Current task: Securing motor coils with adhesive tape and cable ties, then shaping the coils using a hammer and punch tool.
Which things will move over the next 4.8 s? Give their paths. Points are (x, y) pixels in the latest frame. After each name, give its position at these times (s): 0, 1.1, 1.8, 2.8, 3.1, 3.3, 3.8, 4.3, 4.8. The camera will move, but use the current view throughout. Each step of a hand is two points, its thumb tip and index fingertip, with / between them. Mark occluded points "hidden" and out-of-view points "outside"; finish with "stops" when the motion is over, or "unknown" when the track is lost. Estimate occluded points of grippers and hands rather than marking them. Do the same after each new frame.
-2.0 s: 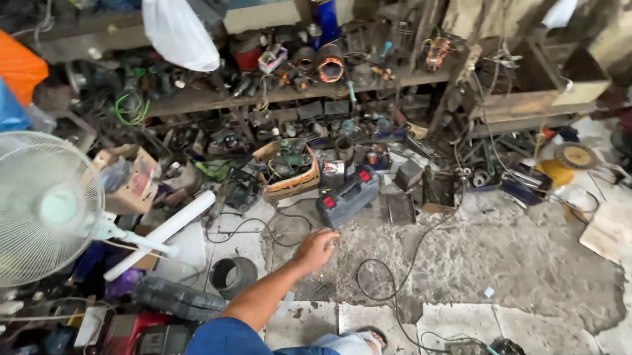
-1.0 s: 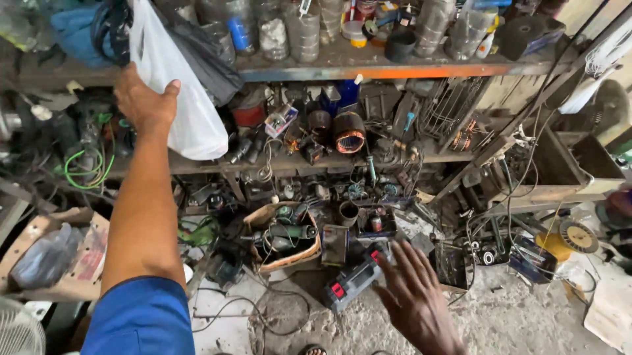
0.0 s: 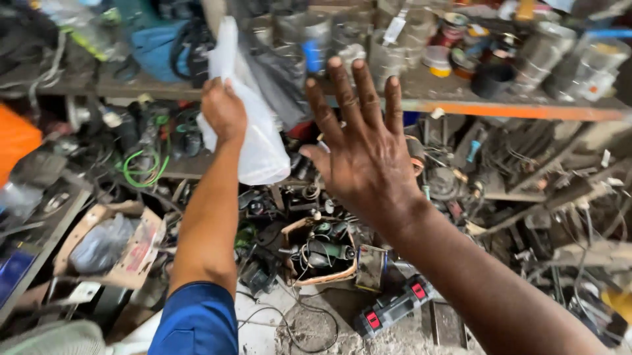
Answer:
white plastic bag: (251, 130) (206, 123) outside hidden hidden hidden hidden hidden hidden
left hand: (225, 84)/(226, 87) (177, 16)/(174, 43) outside unknown
right hand: (299, 144)/(314, 80) (259, 135)/(284, 64) outside/(508, 289) unknown

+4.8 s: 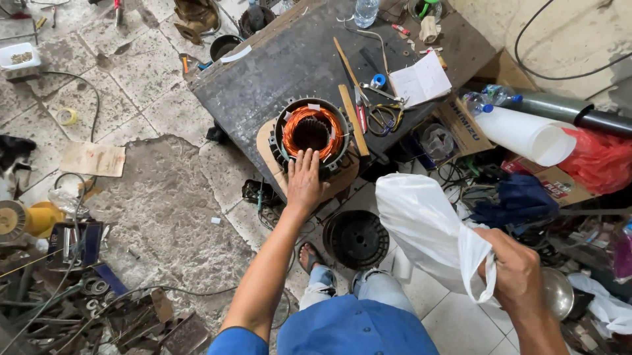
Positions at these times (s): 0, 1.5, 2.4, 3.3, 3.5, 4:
white plastic bag: (430, 229) (325, 53) (322, 47) stops
left hand: (328, 184)/(316, 151) (338, 164)/(322, 140) (345, 168)/(324, 141) (347, 160)/(329, 138) stops
right hand: (477, 248)/(469, 232) (350, 28)/(352, 32) (362, 133)/(360, 128) (330, 113)/(331, 98) (324, 120)/(326, 104) (327, 122)/(326, 111)

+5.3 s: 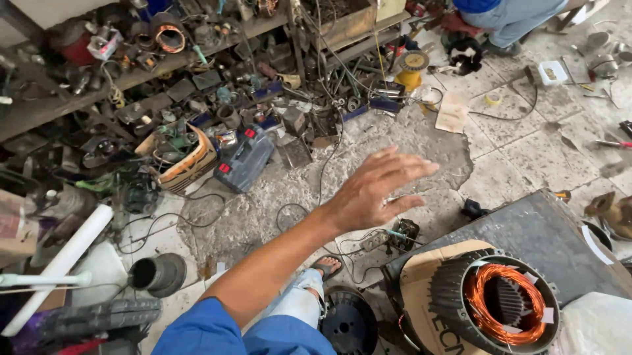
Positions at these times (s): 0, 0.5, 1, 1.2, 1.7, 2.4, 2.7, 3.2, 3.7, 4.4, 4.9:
roll of yellow masking tape: (493, 99) (493, 99) (493, 99) (493, 99) (493, 99) (528, 282) (496, 345) outside outside outside outside
left hand: (421, 207)/(433, 172) (265, 118)/(254, 60) (247, 142)/(268, 140) (257, 146)/(275, 138) (423, 146)/(433, 159) (497, 278)/(515, 281) (490, 292)/(502, 291) (486, 330)/(502, 312) (477, 330)/(496, 315) outside outside

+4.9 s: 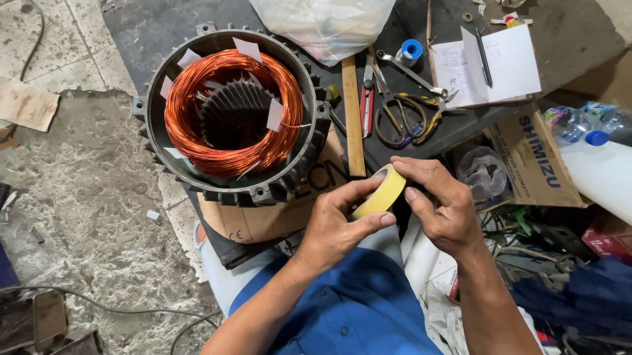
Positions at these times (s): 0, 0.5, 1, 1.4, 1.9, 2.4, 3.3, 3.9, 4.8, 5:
roll of yellow masking tape: (377, 193) (362, 188) (356, 183) (334, 180) (325, 184) (319, 185) (305, 221) (292, 285) (289, 318) (296, 331)
metal scissors: (395, 111) (395, 111) (395, 111) (395, 111) (395, 111) (395, 111) (395, 111) (395, 111) (430, 134) (409, 200)
left hand: (395, 219)/(386, 179) (379, 220)/(369, 171) (375, 218)/(367, 170) (367, 208)/(360, 161) (365, 208)/(351, 158) (367, 200)/(349, 147) (339, 221)/(334, 204) (311, 255)/(308, 258) (311, 277)/(312, 274) (307, 293)/(309, 286)
right hand: (405, 185)/(396, 163) (381, 210)/(384, 195) (377, 202)/(377, 192) (370, 192)/(366, 195) (358, 185)/(358, 174) (365, 189)/(361, 152) (342, 216)/(335, 215) (426, 97)/(424, 86) (417, 161)/(433, 151) (405, 232)/(420, 218)

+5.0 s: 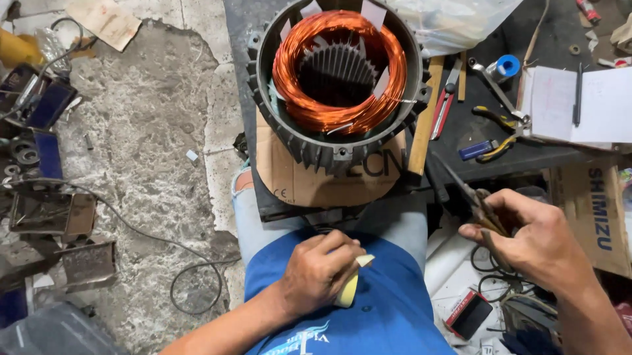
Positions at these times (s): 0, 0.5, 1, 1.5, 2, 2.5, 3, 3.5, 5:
roll of yellow masking tape: (345, 287) (336, 284) (335, 280) (337, 282) (335, 283) (330, 290) (331, 290) (334, 291) (333, 285)
metal scissors: (479, 205) (424, 272) (429, 263) (370, 214) (374, 221) (375, 207) (404, 278) (386, 277) (378, 269)
left hand: (360, 257)/(362, 252) (342, 245)/(332, 253) (342, 243)/(333, 251) (350, 255)/(345, 246) (348, 270)/(338, 260) (342, 255)/(310, 258) (342, 255)/(311, 260) (345, 255)/(317, 261) (339, 234)/(316, 250)
right hand: (464, 234)/(482, 226) (429, 302)/(454, 285) (407, 280)/(424, 271) (351, 239)/(361, 221) (353, 236)/(364, 220) (383, 227)/(397, 219) (415, 308)/(444, 286) (399, 311)/(425, 284) (404, 303)/(418, 264)

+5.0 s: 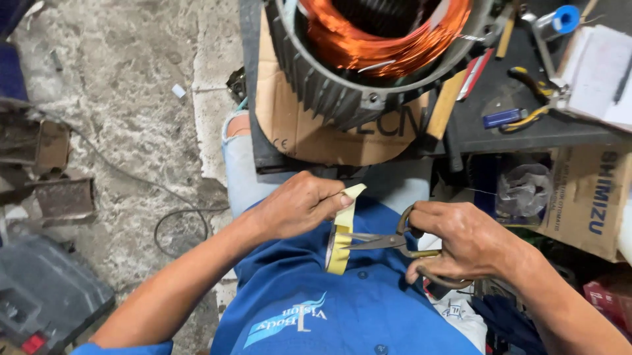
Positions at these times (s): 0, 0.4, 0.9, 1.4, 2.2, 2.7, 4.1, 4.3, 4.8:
roll of yellow masking tape: (338, 249) (348, 236) (350, 231) (349, 229) (372, 220) (434, 106) (466, 104) stops
metal scissors: (397, 241) (514, 84) (559, 62) (559, 62) (559, 62) (559, 62) hidden hidden hidden
wooden-handled hammer: (447, 99) (447, 99) (489, 46) outside stops
cut piece of masking tape: (350, 202) (357, 191) (357, 184) (366, 181) (539, 159) (569, 164) (558, 23) (543, 16) (554, 11)
left hand: (350, 196)/(322, 210) (361, 236)/(351, 203) (362, 230)/(352, 198) (367, 236)/(364, 194) (380, 243)/(400, 196) (456, 132)/(490, 108) (457, 23)/(462, 24) (458, 25)/(465, 21) (455, 23)/(462, 17)
right hand: (411, 275)/(428, 235) (492, 109)/(515, 108) (454, 95)/(456, 71) (377, 186)/(373, 161) (543, 150)/(543, 149) (580, 151)/(571, 157) (529, 30)/(543, 15) (506, 32)/(520, 20) (518, 28)/(534, 10)

